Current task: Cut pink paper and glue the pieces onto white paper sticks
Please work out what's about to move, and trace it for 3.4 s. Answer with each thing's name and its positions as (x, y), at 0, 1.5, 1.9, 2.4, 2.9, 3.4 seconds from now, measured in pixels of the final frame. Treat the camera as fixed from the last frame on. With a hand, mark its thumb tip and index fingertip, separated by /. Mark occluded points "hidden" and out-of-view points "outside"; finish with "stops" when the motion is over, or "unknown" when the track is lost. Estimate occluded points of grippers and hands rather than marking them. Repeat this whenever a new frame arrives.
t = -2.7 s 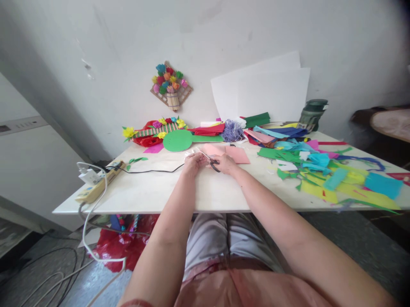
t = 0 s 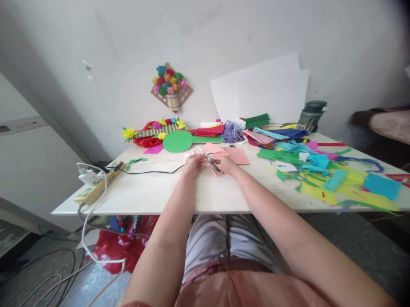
narrow pink paper strip: (211, 167) (202, 159) stops
left hand: (204, 155)/(204, 156) (193, 150)/(193, 150) stops
right hand: (209, 164)/(211, 167) (211, 164)/(211, 159) (213, 165)/(211, 161) (213, 164)/(213, 160) (223, 152)/(229, 136) (220, 148)/(217, 151)

